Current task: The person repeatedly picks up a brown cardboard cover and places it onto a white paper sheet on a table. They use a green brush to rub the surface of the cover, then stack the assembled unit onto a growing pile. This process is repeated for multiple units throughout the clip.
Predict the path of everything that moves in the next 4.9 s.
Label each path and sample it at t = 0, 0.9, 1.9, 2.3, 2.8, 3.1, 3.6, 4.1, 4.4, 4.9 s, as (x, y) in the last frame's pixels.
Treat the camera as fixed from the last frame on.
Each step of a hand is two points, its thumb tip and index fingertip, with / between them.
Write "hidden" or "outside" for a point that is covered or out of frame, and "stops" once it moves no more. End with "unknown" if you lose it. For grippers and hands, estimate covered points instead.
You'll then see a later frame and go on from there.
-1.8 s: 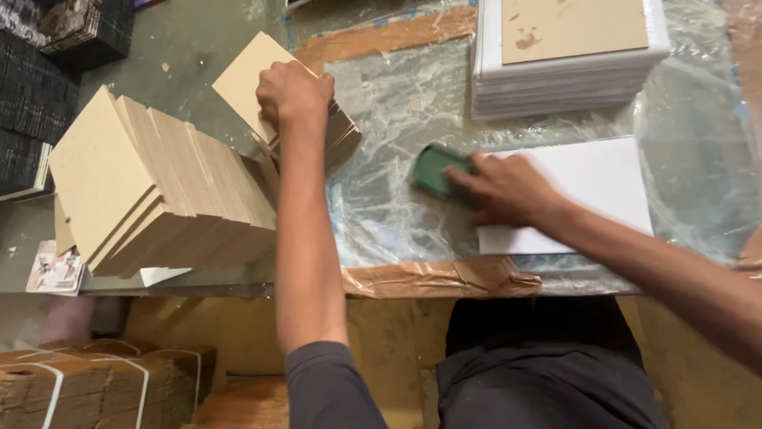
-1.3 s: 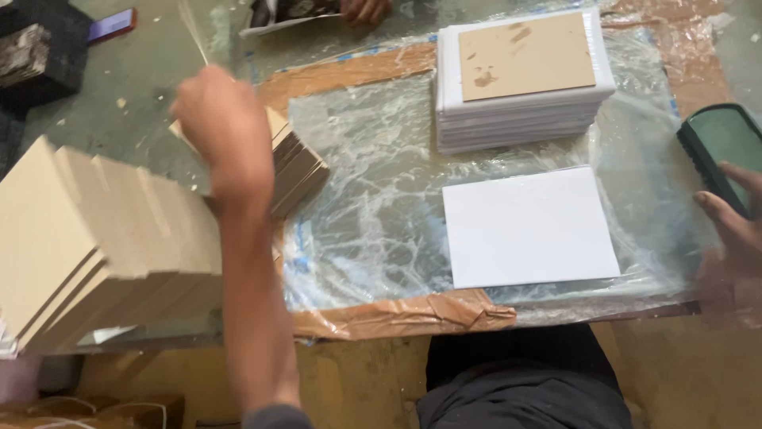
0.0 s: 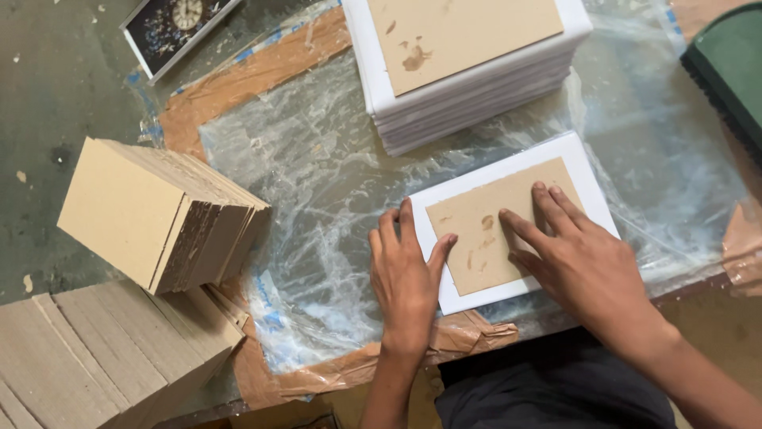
green brush: (732, 83) (732, 83) (732, 83) (732, 83) (732, 83) outside (622, 149) (502, 212) (689, 157) (498, 170)
brown cardboard cover: (505, 226) (504, 233) (501, 226) (466, 35) (462, 1) (459, 17) stops
white paper sheet: (510, 224) (512, 237) (512, 227) (466, 41) (462, 6) (460, 24) stops
left hand: (453, 237)/(406, 199) (450, 243)/(401, 207) (469, 271)/(417, 218) (398, 115)/(335, 45) (400, 75)/(315, 31) (445, 283)/(416, 203) (450, 302)/(423, 222) (460, 302)/(428, 224) (607, 305)/(590, 271) (555, 376)/(527, 315)
right hand: (515, 252)/(504, 208) (514, 263)/(502, 222) (505, 250)/(487, 209) (685, 274)/(676, 223) (737, 201)/outside outside (629, 211)/(657, 152) (497, 279)/(500, 208) (662, 215)/(721, 139) (449, 261)/(449, 194)

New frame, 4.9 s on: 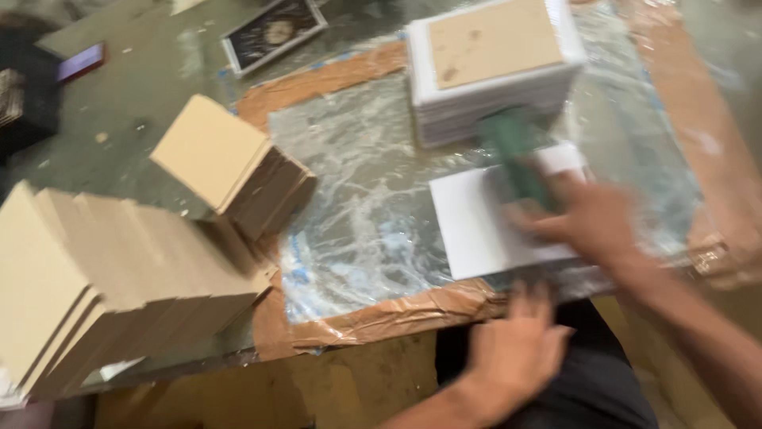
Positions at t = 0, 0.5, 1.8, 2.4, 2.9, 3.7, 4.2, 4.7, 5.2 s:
green brush: (519, 161) (701, 107) (701, 107) (701, 107) (701, 107) (716, 96) (691, 109) (628, 179) (412, 210)
brown cardboard cover: (210, 151) (203, 130) (521, 193) (523, 197) (527, 196) (505, 33) stops
white paper sheet: (506, 214) (506, 214) (523, 198) (525, 199) (533, 195) (504, 19) (505, 40) stops
left hand: (557, 337)/(535, 285) (246, 110)/(244, 121) (472, 194)/(436, 166) (456, 194)/(443, 190) (500, 227)/(460, 181) (423, 77)/(377, 51) (445, 118)/(392, 88) (469, 245)/(457, 205) (645, 272)/(633, 227)
right hand: (473, 227)/(478, 173) (618, 197)/(634, 155) (533, 221)/(523, 188) (531, 224)/(524, 192) (532, 216)/(524, 181) (693, 130)/(739, 95) (662, 150)/(713, 116) (595, 207)/(616, 155) (412, 251)/(421, 190)

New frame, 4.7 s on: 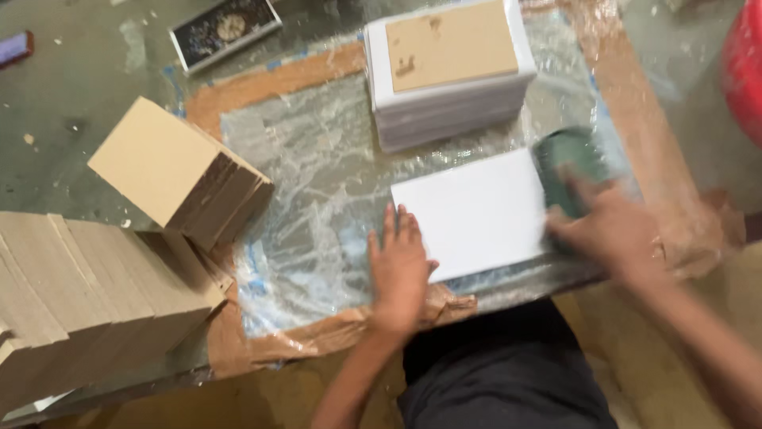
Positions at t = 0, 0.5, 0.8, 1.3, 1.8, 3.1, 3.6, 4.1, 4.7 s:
green brush: (571, 185) (366, 224) (621, 123) (634, 120) stops
brown cardboard cover: (154, 161) (154, 161) (154, 161) (107, 139) (473, 206) (472, 201) (478, 203) (476, 201) (474, 208)
left hand: (427, 255)/(413, 215) (594, 274)/(579, 231) (324, 234)/(260, 214) (157, 154)/(154, 174) (438, 265)/(456, 228) (431, 209)/(393, 177) (432, 208)/(393, 175) (430, 208)/(393, 179) (424, 217)/(396, 200)
right hand: (544, 213)/(561, 161) (369, 266)/(375, 202) (586, 158)/(600, 133) (525, 217)/(520, 176) (531, 227)/(532, 200) (470, 235)/(467, 197) (474, 231)/(471, 192) (475, 232)/(471, 194) (472, 237)/(468, 198)

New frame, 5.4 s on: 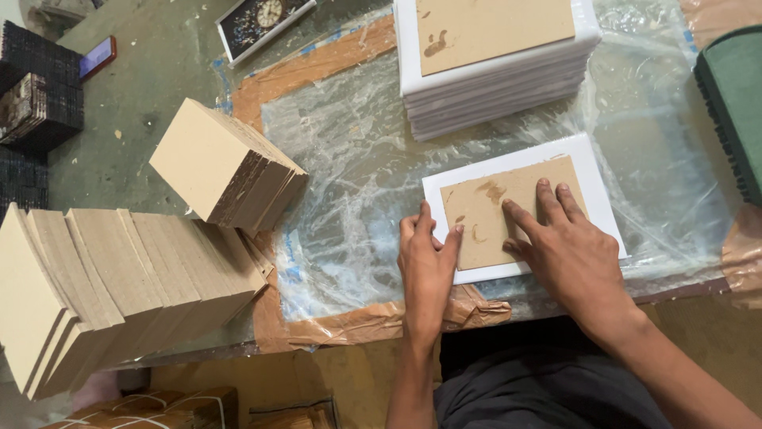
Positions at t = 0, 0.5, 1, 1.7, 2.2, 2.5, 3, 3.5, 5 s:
green brush: (733, 110) (733, 110) (733, 110) (733, 110) (732, 102) outside outside (674, 110) outside
brown cardboard cover: (514, 212) (515, 213) (517, 211) (464, 31) (492, 8) stops
white paper sheet: (522, 210) (523, 211) (527, 207) (468, 36) (494, 12) stops
left hand: (457, 228)/(429, 199) (440, 220)/(424, 209) (479, 227)/(444, 179) (413, 48)/outside (445, 140)/(409, 65) (471, 260)/(462, 177) (467, 259)/(457, 181) (465, 255)/(458, 178) (474, 257)/(458, 179)
right hand: (509, 244)/(509, 201) (510, 244)/(509, 204) (512, 236)/(516, 191) (633, 249)/(639, 216) (712, 149)/outside outside outside (651, 155)/(678, 89) outside

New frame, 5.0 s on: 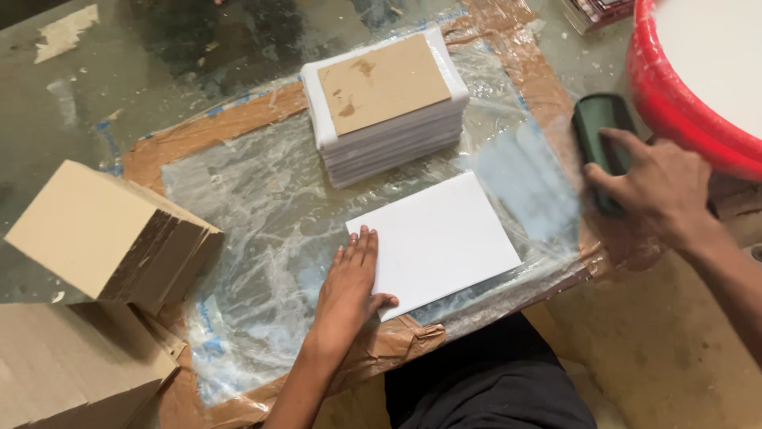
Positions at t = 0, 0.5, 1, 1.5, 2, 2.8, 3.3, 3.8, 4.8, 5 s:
green brush: (610, 153) (514, 208) (325, 274) (549, 146) stops
brown cardboard cover: (79, 228) (79, 228) (79, 228) (70, 212) (303, 164) (424, 246) (418, 249) (416, 250) (420, 246) (426, 245)
left hand: (396, 304)/(371, 231) (387, 302)/(366, 256) (543, 322)/(548, 292) (138, 195)/(110, 227) (264, 270)/(260, 252) (404, 311)/(411, 278) (398, 280)/(382, 246) (400, 280)/(381, 249) (367, 249)/(337, 225) (372, 250)/(338, 225)
right hand: (587, 171)/(608, 127) (495, 230)/(501, 184) (324, 309)/(319, 255) (517, 199)/(515, 168) (508, 249)/(493, 219) (483, 256)/(473, 237) (412, 243)/(405, 221) (419, 226)/(398, 214) (426, 276)/(420, 241) (424, 279)/(419, 238)

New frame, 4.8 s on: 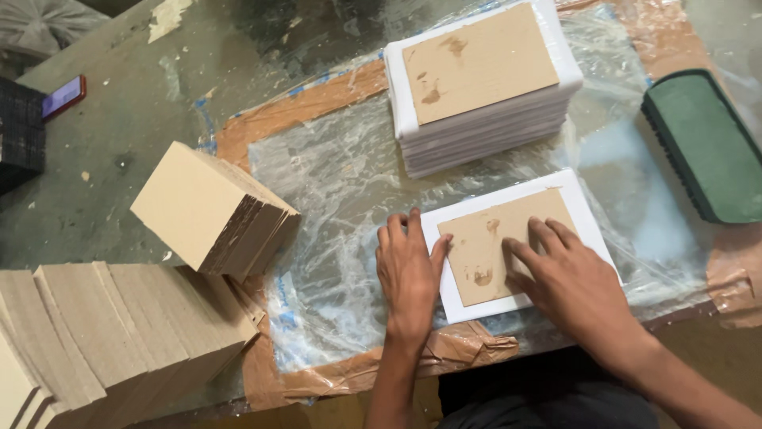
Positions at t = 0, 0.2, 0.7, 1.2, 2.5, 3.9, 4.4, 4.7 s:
green brush: (707, 145) (707, 145) (707, 145) (707, 145) (707, 145) (445, 249) hidden hidden
brown cardboard cover: (510, 245) (516, 245) (515, 247) (512, 248) (469, 58) stops
white paper sheet: (518, 245) (523, 244) (521, 245) (518, 247) (473, 62) (467, 58) stops
left hand: (449, 241)/(419, 213) (454, 243)/(420, 213) (453, 242)/(422, 219) (435, 232)/(424, 232) (428, 93)/(376, 47) (620, 302)/(650, 263) (235, 185)/(163, 192) (223, 165)/(194, 188)
right hand: (513, 279)/(510, 240) (509, 280)/(508, 235) (506, 279)/(506, 237) (502, 279)/(505, 238) (673, 301)/(675, 260) (439, 289)/(452, 218) (591, 224)/(607, 190) unknown

